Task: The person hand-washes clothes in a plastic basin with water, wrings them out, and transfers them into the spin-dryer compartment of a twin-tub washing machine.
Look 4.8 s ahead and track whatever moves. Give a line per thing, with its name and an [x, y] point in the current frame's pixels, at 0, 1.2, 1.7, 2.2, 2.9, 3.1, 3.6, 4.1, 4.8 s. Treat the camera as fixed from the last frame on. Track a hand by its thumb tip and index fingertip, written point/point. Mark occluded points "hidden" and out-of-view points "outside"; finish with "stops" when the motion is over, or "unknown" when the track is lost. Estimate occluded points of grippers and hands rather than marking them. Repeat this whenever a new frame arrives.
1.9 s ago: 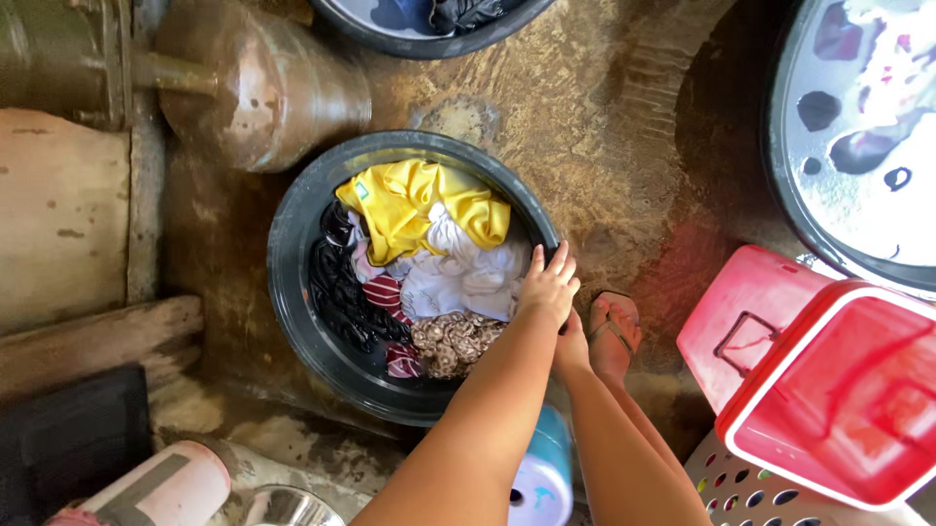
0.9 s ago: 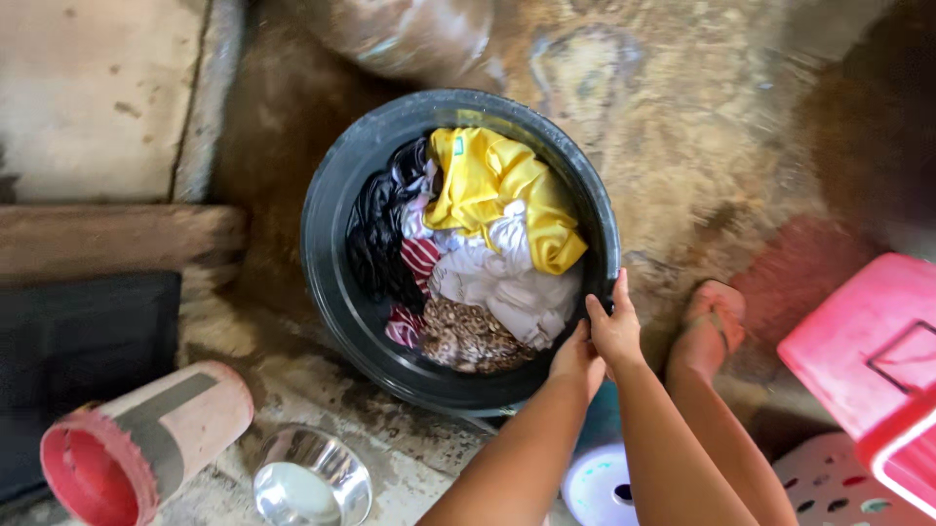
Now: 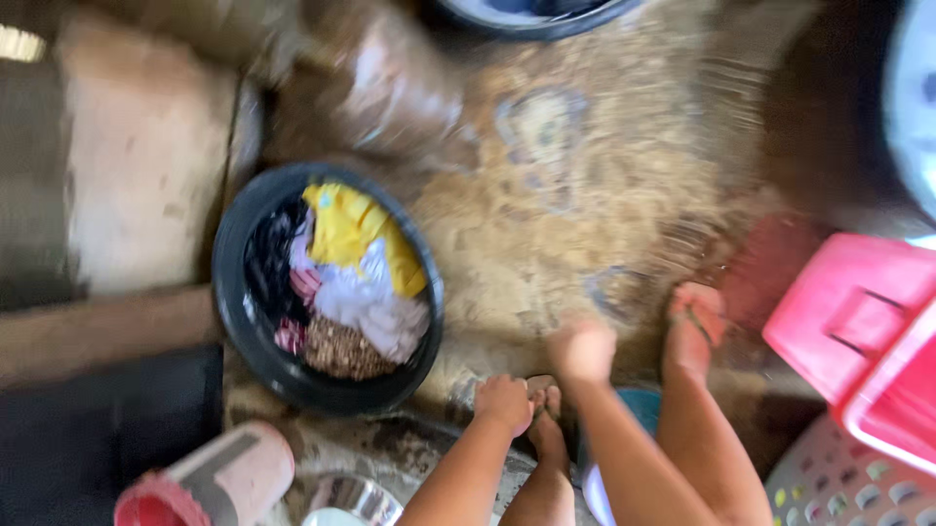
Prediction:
pink square bucket: [863, 339] [723, 284] outside stops
large dark basin of soapy water: [910, 110] [910, 110] outside outside [851, 222] [841, 238] [827, 262] [783, 242] [783, 242]
white laundry basket with green rim: [848, 479] [848, 479] [848, 479] [848, 479] [848, 479] [848, 479] [848, 479] outside outside
left hand: [532, 401]/[519, 387] [564, 308]/[579, 309] [793, 224]/[766, 229] [731, 272]/[708, 271] [695, 312]/[680, 309] [700, 328]/[685, 322] [735, 335]/[719, 330] outside/[870, 505] outside
right hand: [561, 325]/[567, 329] [713, 299]/[700, 287] [861, 235]/[846, 228] [824, 288]/[826, 291] [650, 315]/[657, 316] [635, 327]/[640, 328] [625, 350]/[624, 351] outside outside

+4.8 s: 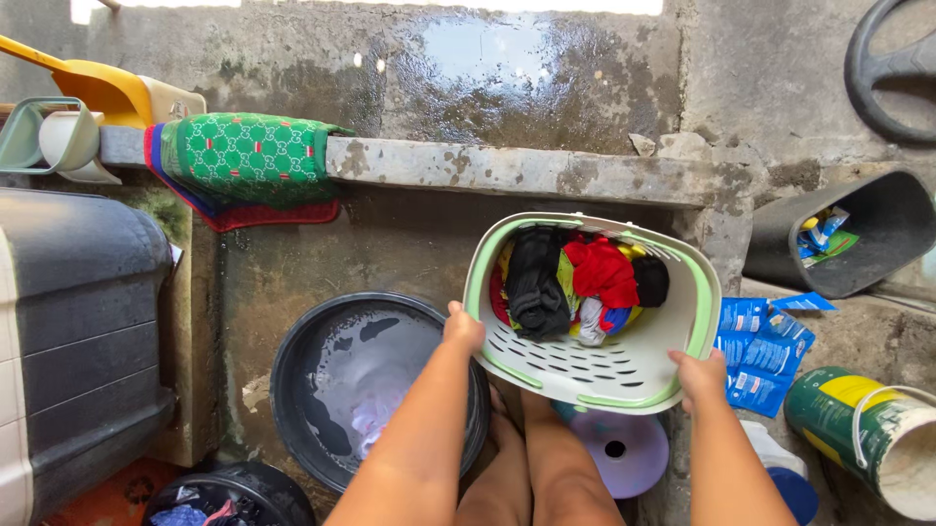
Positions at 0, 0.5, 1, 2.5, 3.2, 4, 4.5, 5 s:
white laundry basket with green rim: [591, 311] [530, 290] [360, 237] [223, 216] [261, 235] stops
black shorts: [535, 285] [535, 285] [535, 285] [535, 285] [535, 285] [236, 235] [110, 264] outside
left hand: [477, 322]/[458, 308] [415, 357]/[403, 349] [276, 401]/[269, 401] [106, 286]/[103, 278] [170, 282]/[167, 275] [150, 305]/[139, 293] outside outside
right hand: [671, 350]/[694, 344] [625, 268]/[642, 255] [387, 121]/[398, 130] [262, 176]/[274, 189] [310, 233]/[316, 233] [194, 266]/[201, 260] outside outside

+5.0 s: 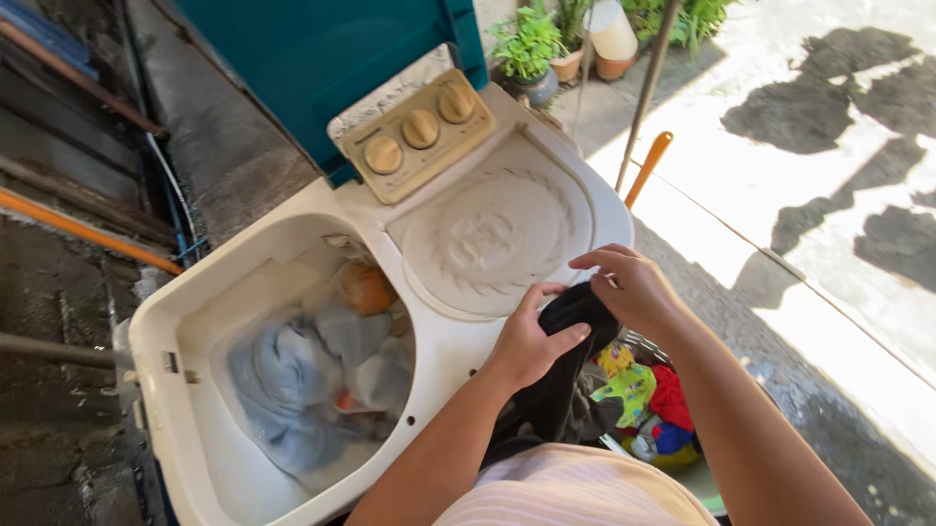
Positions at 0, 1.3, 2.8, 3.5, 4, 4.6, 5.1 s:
black shorts: [563, 358] [533, 322] [678, 397] [681, 410] [661, 404] [643, 374] [594, 297]
round cream slotted spinner lid: [486, 237] [459, 128] [429, 138] stops
left hand: [582, 333]/[568, 299] [468, 243]/[431, 211] [669, 393]/[689, 360] [660, 434]/[639, 399] [663, 462]/[730, 411] [628, 399]/[682, 319] [497, 313]/[514, 275]
right hand: [596, 281]/[578, 265] [443, 181]/[441, 161] [780, 426]/[767, 400] [761, 459]/[775, 446] [733, 396]/[753, 368] [791, 430]/[696, 376] [684, 328]/[645, 270]

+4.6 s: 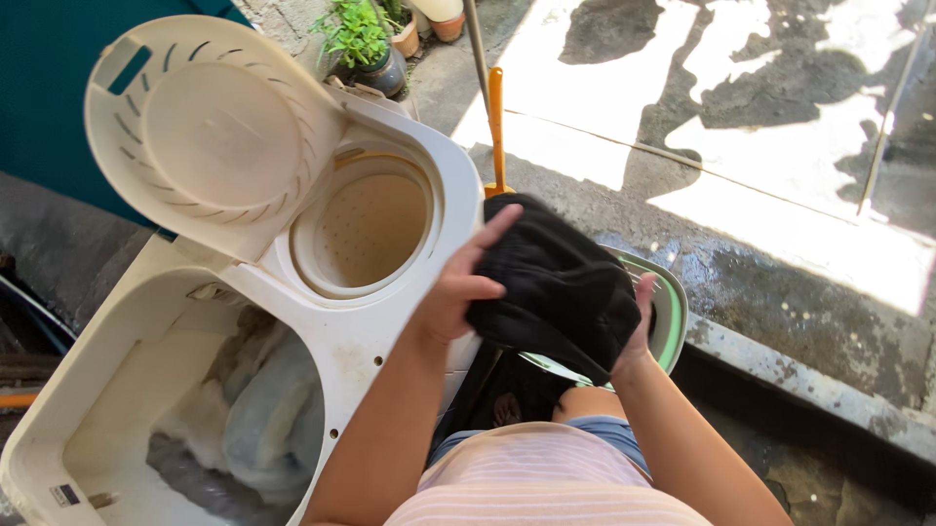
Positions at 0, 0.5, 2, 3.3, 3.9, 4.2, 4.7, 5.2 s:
black shorts: [556, 288] [492, 237] [424, 239] [404, 257] stops
red and blue garment: [613, 335] [613, 335] [613, 335] [613, 335] [602, 275] [581, 277] [552, 294] [583, 351]
left hand: [491, 300]/[519, 215] [369, 277]/[379, 239] [336, 261]/[318, 250] [557, 324]/[556, 309] [543, 329]/[540, 324] [569, 323]/[559, 290] [523, 268]/[554, 264] [576, 351]/[555, 297]
right hand: [655, 275]/[577, 266] [520, 221]/[478, 186] [397, 205]/[394, 190] [591, 326]/[590, 326] [599, 322]/[606, 321] [583, 311]/[584, 303] [575, 344]/[582, 284] [590, 321]/[579, 284]

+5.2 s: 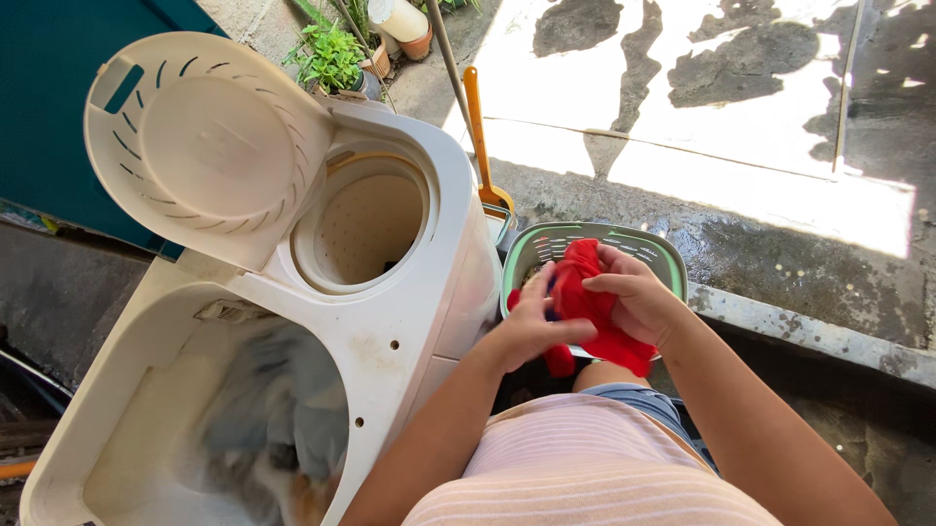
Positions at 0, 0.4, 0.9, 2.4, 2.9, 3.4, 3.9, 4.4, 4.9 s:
red and blue garment: [585, 304] [585, 286] [589, 275] [585, 284] [572, 278] [567, 279] [522, 243] [400, 206] [390, 218]
left hand: [579, 316]/[549, 268] [520, 284]/[521, 265] [559, 289]/[552, 222] [550, 263]/[566, 253] [550, 287]/[513, 251] [557, 288]/[577, 234] [479, 243]/[459, 189] [338, 267]/[316, 266] [367, 272]/[347, 266]
right hand: [588, 282]/[571, 249] [590, 261]/[613, 228] [632, 269]/[622, 257] [624, 269]/[607, 254] [619, 264]/[609, 251] [585, 233]/[591, 210] [590, 227]/[542, 235] [410, 168]/[392, 178] [406, 188]/[406, 196]

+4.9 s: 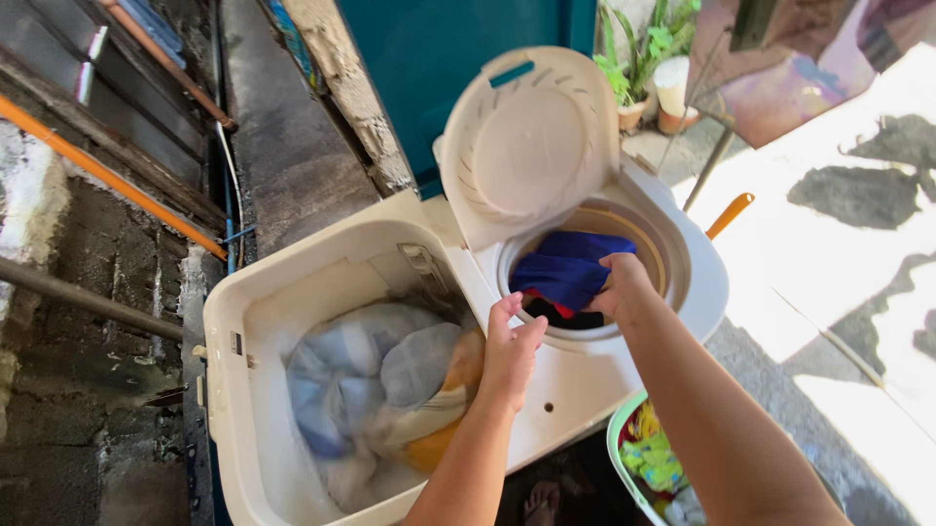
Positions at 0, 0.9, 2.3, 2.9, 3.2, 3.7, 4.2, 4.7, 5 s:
red and blue garment: [570, 269] hidden [560, 327] stops
lime green printed garment: [652, 459] [652, 459] [674, 456] [692, 472] [689, 485] [700, 473] [687, 455] [705, 496] [711, 446]
left hand: [546, 322]/[525, 297] [646, 430]/[640, 423] [659, 458]/[672, 446] [653, 446]/[673, 438] [663, 462]/[647, 444] [703, 483]/[695, 446] [730, 518]/[740, 434] [672, 437]/[667, 399] [670, 376]/[703, 392]
right hand: [603, 255]/[593, 257] [644, 453]/[643, 442] [725, 482]/[736, 474] outside/[775, 496] outside [780, 504]/[794, 495] [733, 487]/[715, 478] outside/[763, 476] [835, 489]/[757, 415]

